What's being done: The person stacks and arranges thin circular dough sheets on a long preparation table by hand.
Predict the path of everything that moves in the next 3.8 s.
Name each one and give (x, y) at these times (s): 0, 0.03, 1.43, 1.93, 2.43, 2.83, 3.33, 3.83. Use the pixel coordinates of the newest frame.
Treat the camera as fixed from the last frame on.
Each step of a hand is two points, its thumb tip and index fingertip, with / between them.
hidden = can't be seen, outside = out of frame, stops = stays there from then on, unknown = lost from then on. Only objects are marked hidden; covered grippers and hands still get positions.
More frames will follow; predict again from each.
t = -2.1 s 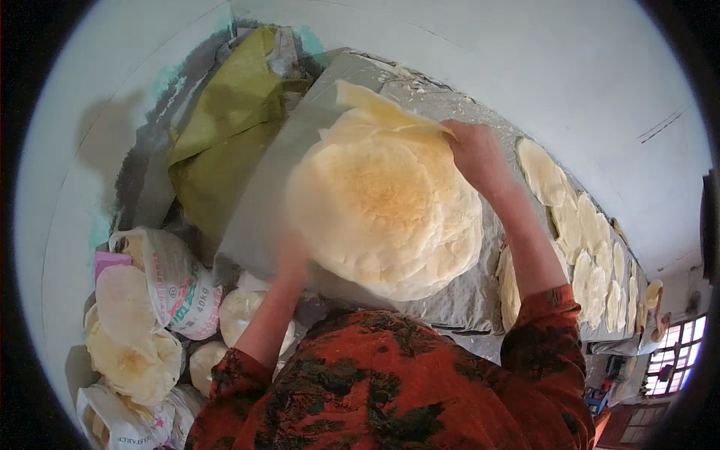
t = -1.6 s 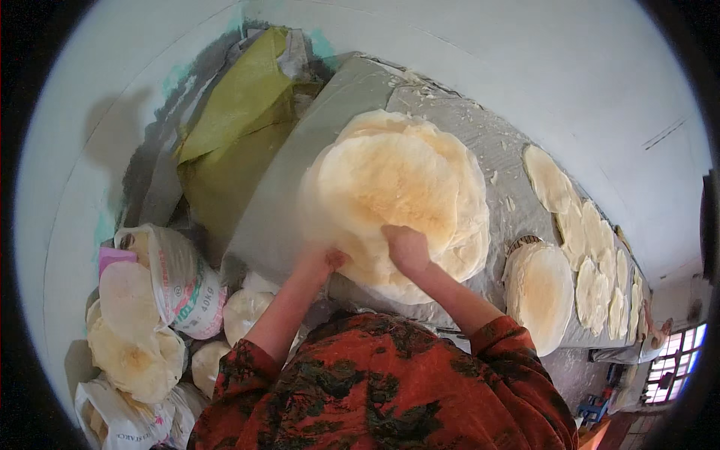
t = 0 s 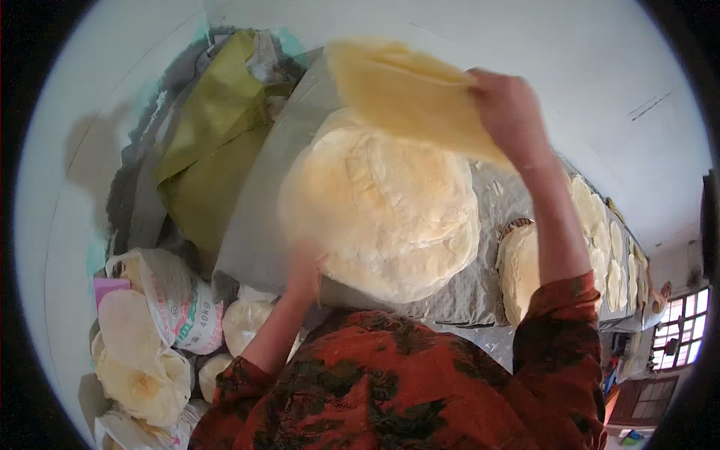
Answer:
bunch of thin round dough sheets: (411, 99) (417, 88) (445, 150) (460, 115) (439, 160) (426, 174) (433, 167) (421, 175)
left hand: (319, 246)/(316, 238) (318, 246)/(315, 237) (393, 168)/(388, 166) (378, 182)/(375, 183) (397, 183)/(394, 182) (386, 177)/(382, 171) (361, 191)/(357, 197) (380, 185)/(384, 188)
right hand: (470, 108)/(461, 106) (492, 86)/(477, 81) (432, 182)/(437, 180) (492, 125)/(487, 122) (424, 200)/(428, 196) (447, 179)/(452, 175) (415, 209)/(417, 201) (440, 187)/(440, 182)

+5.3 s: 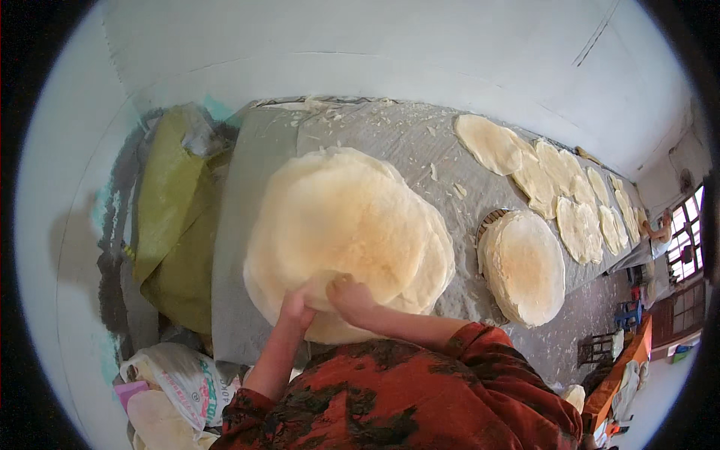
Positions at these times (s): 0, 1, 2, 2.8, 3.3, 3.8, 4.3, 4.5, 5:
bunch of thin round dough sheets: (351, 234) (316, 227) (347, 239) (337, 224) (347, 227) (340, 232) (361, 233) (355, 239) (343, 239)
left hand: (309, 282)/(316, 272) (296, 255)/(296, 236) (291, 284)/(297, 274) (309, 270)/(321, 257) (330, 273)/(329, 260) (304, 283)/(310, 271) (320, 277)/(320, 266) (320, 290)/(317, 272) (312, 291)/(308, 275)
right hand: (341, 297)/(338, 286) (358, 223)/(345, 213) (405, 231)/(408, 219) (327, 273)/(328, 256) (337, 271)/(335, 257) (337, 286)/(330, 278) (427, 226)/(441, 217) (422, 235)/(439, 223) (376, 313)/(382, 269)

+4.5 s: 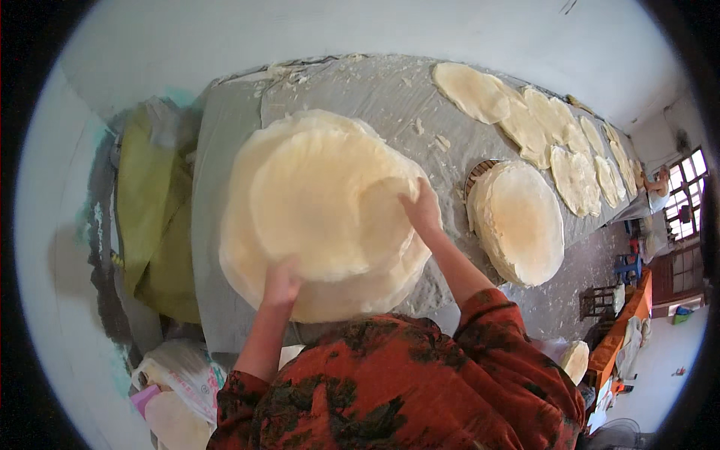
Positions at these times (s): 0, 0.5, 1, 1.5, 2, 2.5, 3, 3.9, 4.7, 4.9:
bunch of thin round dough sheets: (331, 207) (306, 210) (255, 206) (345, 224) (372, 208) (317, 393) outside outside outside outside
left hand: (299, 267)/(295, 247) (292, 268)/(286, 251) (258, 237)/(272, 226) (299, 231)/(318, 224) (384, 240)/(388, 216) (317, 389)/(297, 380) outside outside outside (339, 434)/(324, 434)
right hand: (404, 195)/(422, 180) (358, 287)/(359, 240) (347, 179)/(336, 167) (421, 200)/(417, 184) (362, 182)/(362, 162) (354, 255)/(334, 236) (328, 445)/(319, 446) outside (364, 389)/(357, 381) (353, 285)/(342, 273)

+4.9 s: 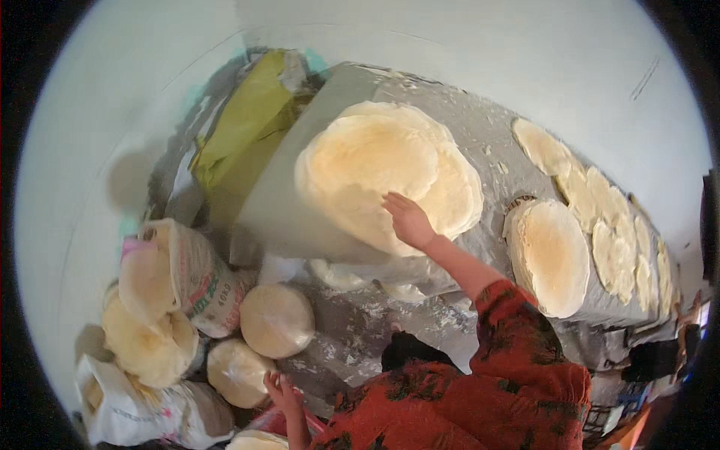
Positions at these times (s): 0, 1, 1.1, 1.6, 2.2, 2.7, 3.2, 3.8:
bunch of thin round dough sheets: (374, 163) (376, 160) (370, 163) (381, 153) (382, 94) (371, 156) (374, 68) (378, 159)
left hand: (284, 377)/(269, 370) (340, 186)/(345, 184) (346, 187)/(348, 183) (335, 185)/(333, 186) (304, 179)/(303, 181) (321, 167)/(327, 169) (313, 183)/(314, 180) (320, 164)/(315, 162)
right hand: (390, 218)/(386, 205) (383, 202)/(378, 183) (401, 170)/(398, 167) (386, 187)/(376, 179) (406, 93)/(403, 98) (359, 174)/(357, 173) (401, 84)/(393, 81) (372, 177)/(369, 176)

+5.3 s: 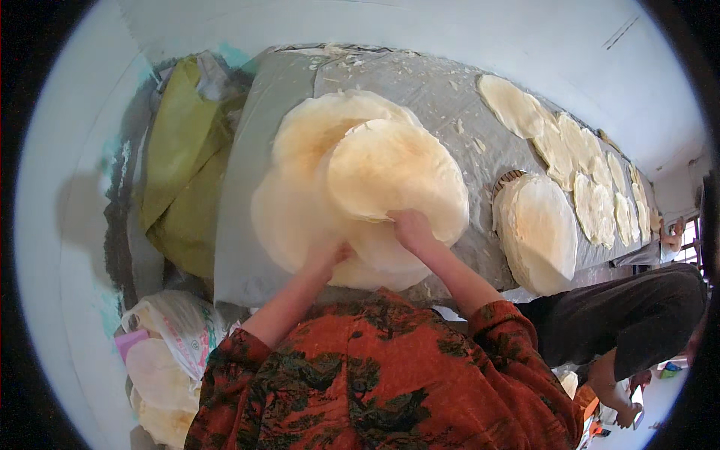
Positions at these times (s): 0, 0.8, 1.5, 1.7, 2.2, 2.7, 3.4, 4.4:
bunch of thin round dough sheets: (396, 178) (409, 98) (389, 173) (391, 169) (398, 170) (395, 171) (418, 70) (339, 125)
left hand: (344, 236)/(341, 232) (330, 230)/(324, 223) (331, 218)/(326, 214) (336, 214)/(341, 212) (340, 215)/(350, 219) (345, 216)/(344, 213) (291, 192)/(292, 193) (306, 171)/(314, 167)
right hand: (397, 222)/(390, 216) (461, 114)/(451, 107) (391, 219)/(386, 211) (393, 214)/(389, 206) (429, 143)/(430, 144) (396, 214)/(391, 209) (459, 44)/(453, 37) (351, 153)/(357, 149)

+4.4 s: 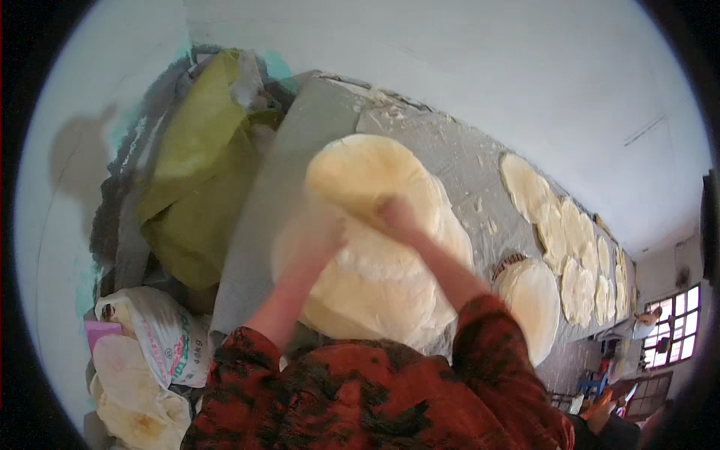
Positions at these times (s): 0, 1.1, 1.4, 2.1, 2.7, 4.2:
bunch of thin round dough sheets: (369, 182) (372, 199) (371, 205) (382, 203) (382, 183) (347, 270)
left hand: (330, 223)/(337, 219) (335, 241)/(342, 240) (330, 240)/(342, 236) (338, 247)/(341, 246) (330, 233)/(348, 237) (289, 290)/(289, 273)
right hand: (376, 214)/(381, 209) (355, 249)/(364, 239) (355, 257)/(361, 237) (374, 240)/(372, 239) (405, 182)/(408, 180) (425, 264)/(406, 265)

